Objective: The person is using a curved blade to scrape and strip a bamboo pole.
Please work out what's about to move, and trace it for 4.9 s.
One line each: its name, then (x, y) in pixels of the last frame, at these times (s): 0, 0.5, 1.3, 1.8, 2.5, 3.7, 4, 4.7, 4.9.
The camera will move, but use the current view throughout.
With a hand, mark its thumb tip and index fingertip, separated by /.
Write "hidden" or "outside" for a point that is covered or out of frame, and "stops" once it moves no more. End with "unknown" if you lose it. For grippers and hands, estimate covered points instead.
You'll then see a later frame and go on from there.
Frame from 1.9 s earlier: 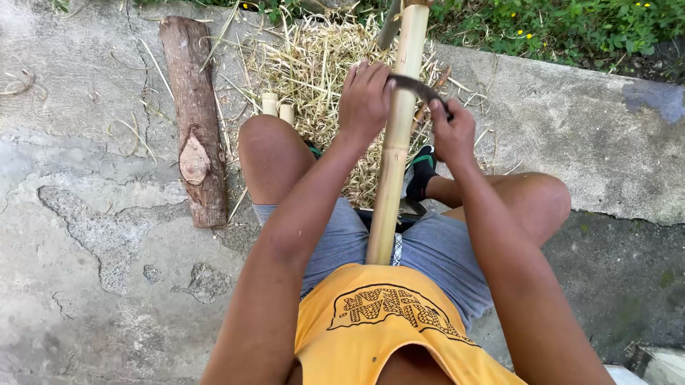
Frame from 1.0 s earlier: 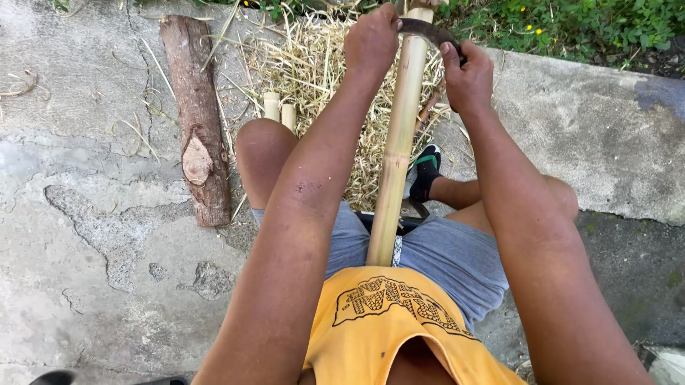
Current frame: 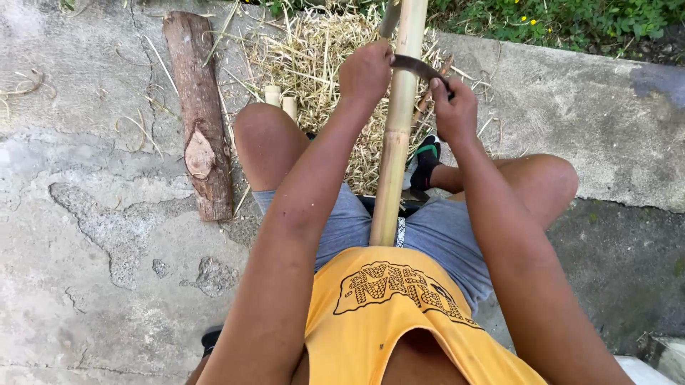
curved sickle blade: (422, 68) (410, 159) (470, 110) (436, 101) (431, 87) (423, 92) (411, 196) (427, 121) (428, 88)
smooth pale bamboo pole: (398, 122) (398, 122) (407, 130) (402, 126) (402, 126) (402, 126) (402, 126) (404, 150) (405, 150)
left hand: (392, 54)/(386, 63) (371, 151)/(372, 154) (410, 169)/(382, 153) (334, 137)/(352, 159) (374, 225)/(354, 233) (393, 77)/(386, 85) (371, 179)/(366, 185) (408, 160)/(410, 170) (409, 151)/(382, 126)
right hand: (435, 79)/(437, 94) (426, 166)/(434, 180) (479, 140)/(460, 154) (459, 125)/(451, 141) (452, 108)/(445, 126) (434, 101)/(437, 113) (420, 201)/(427, 212) (447, 138)/(443, 157) (447, 103)/(446, 121)

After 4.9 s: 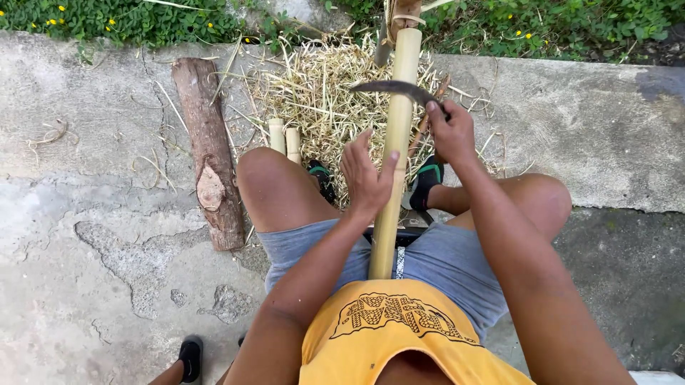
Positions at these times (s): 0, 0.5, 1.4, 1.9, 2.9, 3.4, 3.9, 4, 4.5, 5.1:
curved sickle blade: (411, 92) (410, 54) (461, 156) (419, 136) (407, 82) (408, 161) (476, 149) (470, 139) (410, 134) (399, 53)
left hand: (394, 152)/(368, 131) (373, 47)/(369, 51) (388, 169)/(374, 157) (402, 174)/(370, 158) (373, 71)/(372, 75) (373, 150)/(373, 152) (392, 180)/(368, 159) (416, 184)/(385, 163) (397, 183)/(396, 175) (369, 46)/(366, 44)
right hand: (430, 105)/(433, 123) (420, 63)/(429, 81) (469, 182)/(457, 196) (442, 156)/(436, 172) (419, 90)/(425, 104) (420, 170)/(424, 183) (486, 177)/(471, 191) (480, 169)/(465, 183) (427, 147)/(427, 165) (410, 61)/(420, 80)

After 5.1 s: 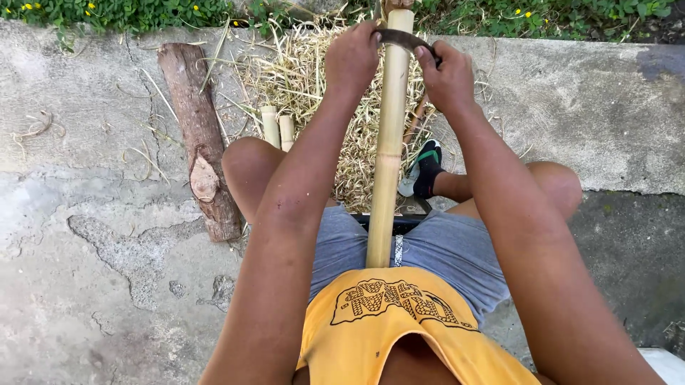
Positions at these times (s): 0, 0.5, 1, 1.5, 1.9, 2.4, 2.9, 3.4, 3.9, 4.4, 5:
curved sickle blade: (408, 41) (406, 194) (475, 180) (494, 170) (497, 179) (477, 229) (457, 177) (475, 196) (459, 188) (464, 193) (443, 205)
smooth pale bamboo pole: (390, 139) (390, 139) (401, 146) (272, 159) (238, 160) (303, 132) stops
rough tan bamboo pole: hidden hidden outside outside outside outside outside (509, 171) (401, 202) (407, 184) (411, 182)
left hand: (376, 33)/(372, 31) (367, 174)/(361, 180) (422, 179)/(412, 178) (288, 192)/(277, 188) (252, 200)/(227, 196) (526, 249)/(538, 217) (627, 161)/(676, 137) (472, 199)/(467, 147) (413, 215)/(395, 199) (423, 192)/(401, 189) (340, 181)/(329, 200)
right hand: (420, 50)/(430, 71) (418, 199)/(425, 208) (489, 207)/(472, 218) (502, 202)/(491, 209) (503, 205)/(494, 212) (475, 224)/(493, 209) (469, 209)/(490, 201) (471, 212)/(482, 207) (459, 209)/(469, 204) (458, 216)/(474, 207) (414, 241)/(450, 213)

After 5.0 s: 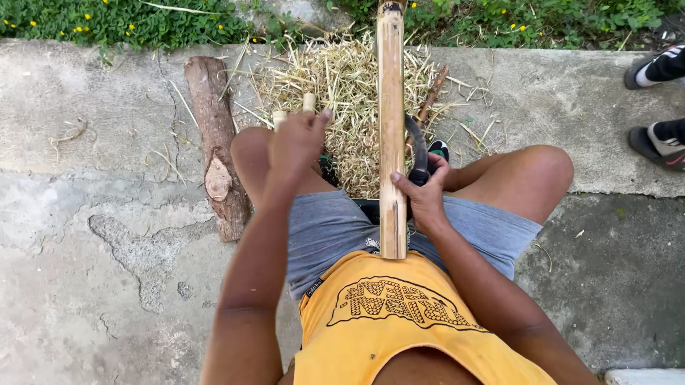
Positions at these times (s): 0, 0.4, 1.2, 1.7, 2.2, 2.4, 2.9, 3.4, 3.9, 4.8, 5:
curved sickle blade: (418, 144) (418, 143) (460, 88) (401, 69) (388, 44) (387, 44) (384, 31) (386, 42) (385, 36) (393, 41) (394, 41)
left hand: (327, 112)/(319, 137) (370, 125)/(337, 109) (393, 120)/(373, 97) (350, 37)/(362, 70) (351, 18)/(358, 32) (350, 18)/(359, 29) (351, 7)/(360, 19) (350, 16)/(359, 28) (350, 14)/(359, 24) (395, 46)/(376, 37) (381, 28)/(374, 41)
right hand: (394, 175)/(427, 156) (392, 177)/(426, 158) (448, 134)/(454, 126) (441, 84)/(437, 71) (424, 50)/(420, 40) (424, 49)/(420, 40) (425, 36)/(424, 32) (420, 46)/(420, 40) (427, 36)/(425, 32) stops

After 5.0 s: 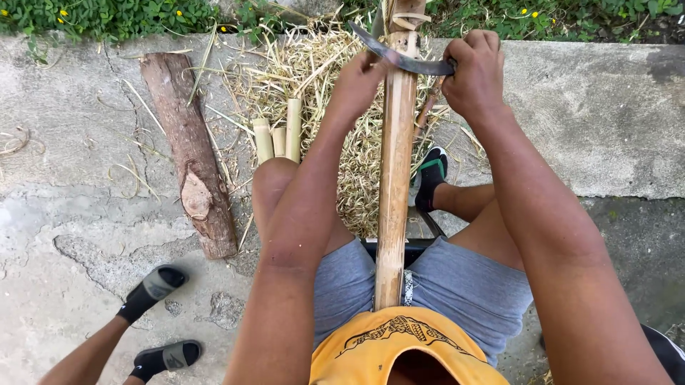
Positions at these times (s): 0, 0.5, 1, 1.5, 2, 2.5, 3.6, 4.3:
curved sickle blade: (407, 63) (402, 60) (405, 58) (408, 64) (408, 61) (407, 61) (423, 33) (404, 65)
left hand: (395, 58)/(383, 64) (364, 40)/(375, 58) (369, 37)/(376, 54) (368, 49)/(380, 62) (368, 47)/(378, 57) (368, 49)/(380, 58) (398, 93)/(374, 62) (362, 47)/(373, 62)
right hand: (451, 63)/(449, 61) (453, 57)/(450, 57) (459, 64)/(451, 57) (461, 55)/(459, 57) (463, 61)/(457, 56) (465, 45)/(460, 48) (461, 51)/(455, 48) (454, 64)/(450, 61)

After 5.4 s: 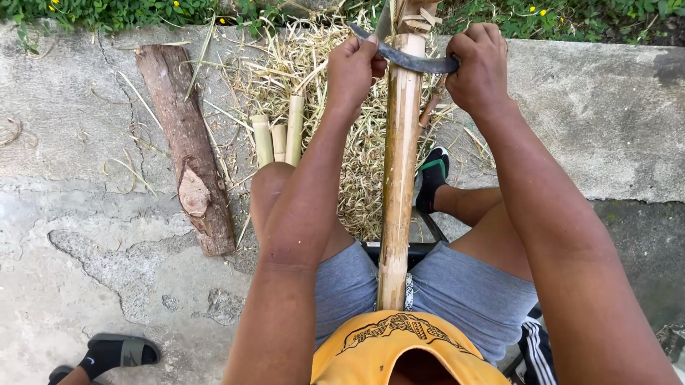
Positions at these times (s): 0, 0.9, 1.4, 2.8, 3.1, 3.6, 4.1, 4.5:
curved sickle blade: (409, 62) (423, 42) (408, 70) (405, 70) (404, 62) (405, 52) (404, 50) (425, 31)
left hand: (371, 39)/(381, 56) (406, 91)/(377, 52) (372, 46)/(378, 69) (368, 43)/(377, 61) (368, 34)/(379, 55) (374, 21)/(381, 43) (375, 24)/(382, 47) (392, 53)/(379, 47)
right hand: (460, 61)/(455, 59) (464, 57)/(459, 54) (458, 70)/(455, 68) (446, 72)/(446, 67) (446, 56)/(448, 60) (447, 66)/(443, 62) (445, 44)/(444, 49) (450, 51)/(447, 51)

